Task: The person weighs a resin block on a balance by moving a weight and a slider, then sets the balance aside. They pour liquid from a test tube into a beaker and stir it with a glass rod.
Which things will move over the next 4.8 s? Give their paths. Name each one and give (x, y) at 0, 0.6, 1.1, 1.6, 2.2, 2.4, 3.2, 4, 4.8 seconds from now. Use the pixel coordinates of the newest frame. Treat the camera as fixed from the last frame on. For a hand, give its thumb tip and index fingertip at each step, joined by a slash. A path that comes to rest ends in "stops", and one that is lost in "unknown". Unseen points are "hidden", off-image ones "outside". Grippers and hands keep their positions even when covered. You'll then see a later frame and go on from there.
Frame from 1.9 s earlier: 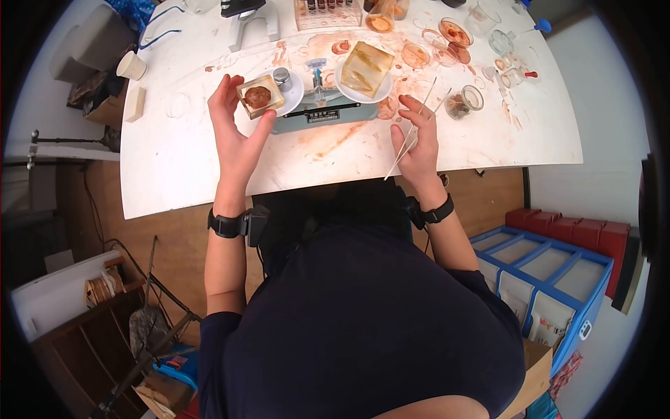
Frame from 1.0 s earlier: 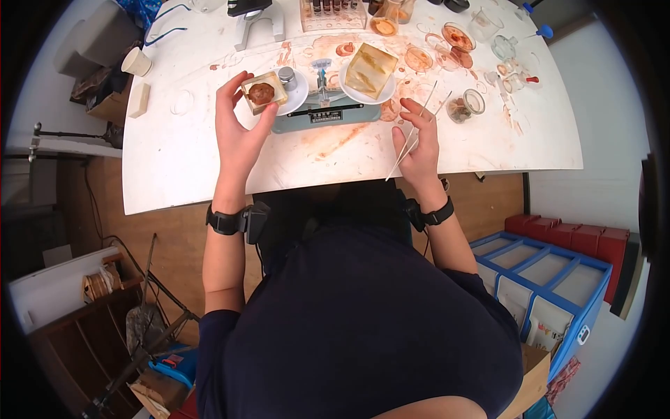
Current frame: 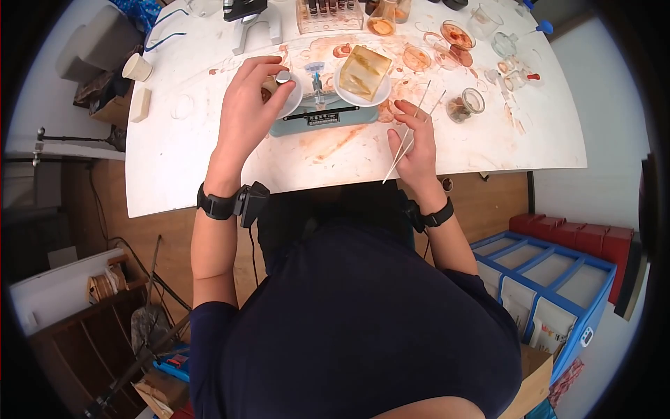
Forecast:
resin block with yellowish specimens: (364, 72) (364, 72) (364, 72) (364, 72) (364, 71) (378, 65) (452, 88) (423, 77) (370, 65)
clear petri dish: (183, 107) (183, 107) (183, 107) (178, 108) (262, 112) (311, 108) (374, 84) (358, 78) (358, 78)
long metal tweezers: (409, 134) (409, 134) (411, 135) (415, 136) (390, 91) (404, 98) (481, 124) (453, 113) (402, 94)
left hand: (287, 81)/(282, 69) (271, 81)/(264, 55) (188, 103)/(162, 97) (189, 110)/(166, 99) (293, 128)/(274, 69) (325, 125)/(322, 68) (367, 98)/(377, 64) (352, 96)/(360, 42) (215, 165)/(216, 164)
right hand: (390, 131)/(398, 117) (389, 132)/(396, 117) (391, 131)/(397, 117) (394, 130)/(403, 116) (358, 91)/(377, 62) (371, 82)/(396, 57) (442, 102)/(479, 90) (415, 94)/(448, 74) (368, 81)/(390, 55)

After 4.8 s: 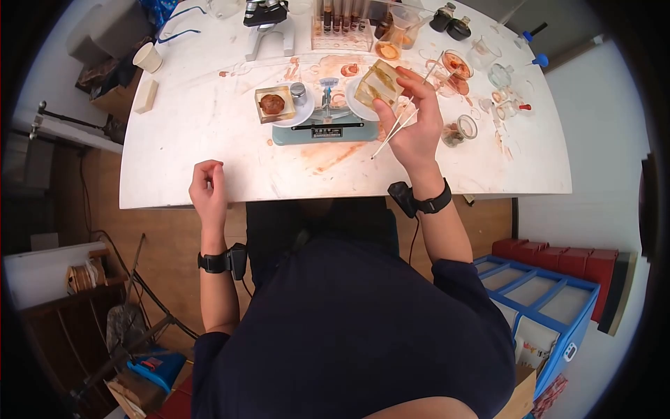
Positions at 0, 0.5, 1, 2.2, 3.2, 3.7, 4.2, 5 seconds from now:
long metal tweezers: (406, 115) (403, 112) (407, 114) (401, 127) (416, 137) (416, 137) (416, 137) (398, 122)
right hand: (377, 101)/(400, 80) (371, 101)/(396, 79) (372, 104)/(399, 78) (368, 118)/(382, 101) (389, 119)/(402, 107) unknown

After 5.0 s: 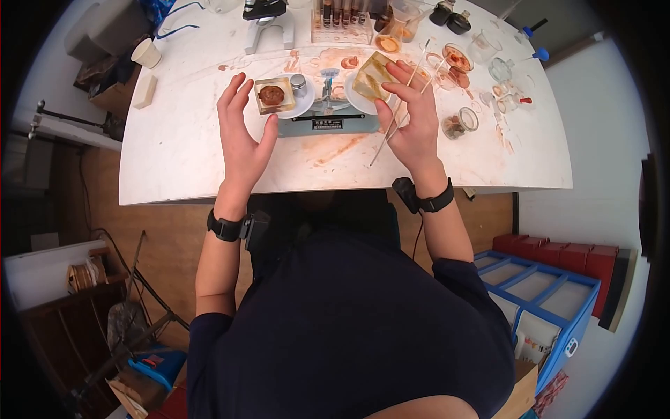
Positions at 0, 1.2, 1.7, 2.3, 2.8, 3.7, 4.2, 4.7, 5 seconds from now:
resin block with yellowish specimens: (377, 79) (428, 85) (417, 103) (416, 106) (432, 90) (437, 96) (394, 83) (388, 82) (379, 82)
clear petri dish: (366, 89) (366, 89) (366, 89) (366, 89) (366, 89) (381, 88) (171, 99) (173, 74) (175, 68)
long metal tweezers: (400, 112) (447, 117) (433, 119) (432, 120) (454, 120) (460, 125) (421, 108) (413, 100) (407, 100)
left hand: (270, 114)/(251, 79) (277, 112)/(255, 73) (277, 112)/(252, 73) (279, 110)/(255, 71) (343, 132)/(359, 105) (383, 109)/(404, 73) (184, 98)/(181, 76) (179, 74)/(175, 58) (181, 69)/(176, 57)
right hand: (377, 100)/(386, 85) (422, 92)/(446, 82) (414, 108)/(429, 93) (413, 111)/(428, 95) (426, 100)/(451, 87) (433, 105)/(458, 94) (391, 93)/(412, 76) (384, 92)/(404, 72) (377, 94)/(396, 73)

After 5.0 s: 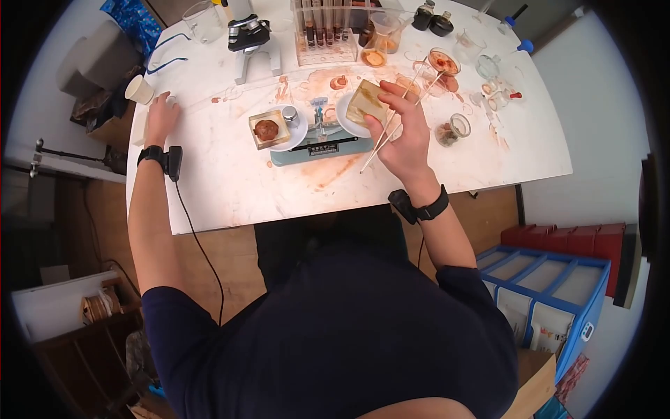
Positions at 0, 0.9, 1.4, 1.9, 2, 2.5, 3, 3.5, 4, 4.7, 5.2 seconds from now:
long metal tweezers: (396, 120) (391, 133) (394, 143) (411, 151) (406, 155) (400, 153) (406, 155) (391, 143) (389, 142) (469, 139) (461, 140)
left hand: (174, 104)/(168, 91) (247, 183)/(241, 163) (256, 170)/(253, 144) (260, 164)/(260, 137) (260, 164)/(261, 137) (266, 162)/(267, 136) (266, 164)/(266, 136) (249, 188)/(236, 164) stops
right hand: (366, 118)/(382, 95) (360, 129)/(371, 113) (368, 133)/(378, 119) (388, 148)/(398, 136) (387, 148)/(396, 135) (382, 149)/(389, 134) (384, 148)/(393, 135) (364, 141)/(370, 127) (363, 139)/(369, 127) (449, 129)/(468, 119) (437, 128)/(458, 114)

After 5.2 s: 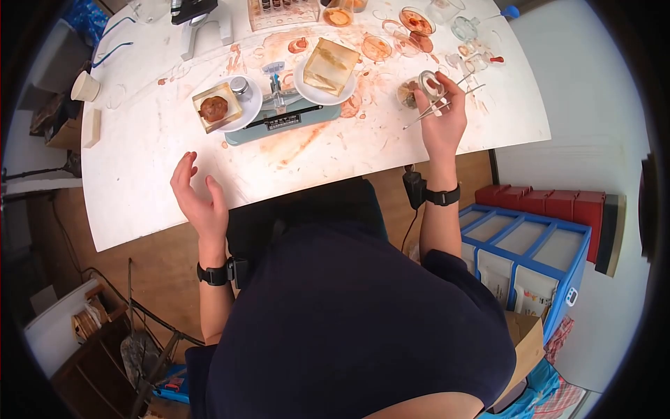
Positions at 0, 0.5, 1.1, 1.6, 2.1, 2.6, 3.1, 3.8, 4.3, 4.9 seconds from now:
long metal tweezers: (442, 105) (402, 68) (386, 62) (431, 66) (440, 101) (441, 116) (369, 162) (415, 152) (402, 131) (400, 129)
small glass jar with contents: (422, 90) (363, 40) (350, 37) (396, 37) (419, 92) (417, 101) (323, 212) (146, 210) (83, 168) (79, 166)
left hand: (207, 177)/(189, 154) (204, 178)/(186, 156) (205, 178)/(188, 155) (206, 177)/(188, 156) (209, 177)/(192, 156) (206, 180)/(191, 158) (314, 250)/(297, 158) (177, 203)/(160, 173) (100, 155)/(88, 159) (89, 153)/(81, 159)
right hand: (415, 91)/(438, 76) (357, 52)/(391, 10) (338, 48)/(367, 5) (386, 42)/(422, 18) (415, 90)/(435, 78) (412, 106)/(435, 89) (326, 238)/(325, 206) (370, 158)/(390, 130) (379, 129)/(389, 111) (377, 129)/(387, 111)

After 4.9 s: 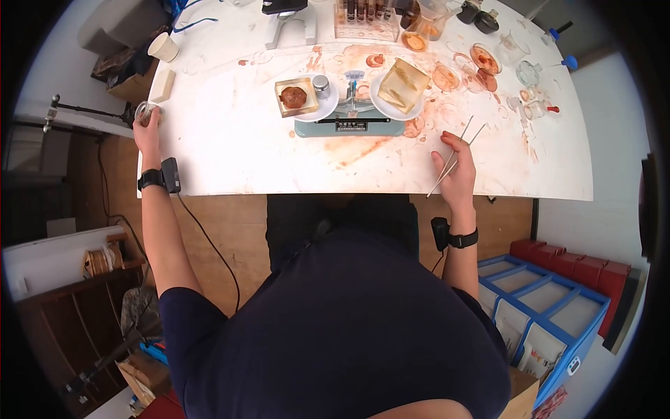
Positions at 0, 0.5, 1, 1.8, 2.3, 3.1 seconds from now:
left hand: (156, 107)/(146, 111) (164, 126)/(158, 124) (226, 155)/(235, 173) (293, 109)/(288, 92) (312, 104)/(293, 63) (314, 109)/(293, 60)

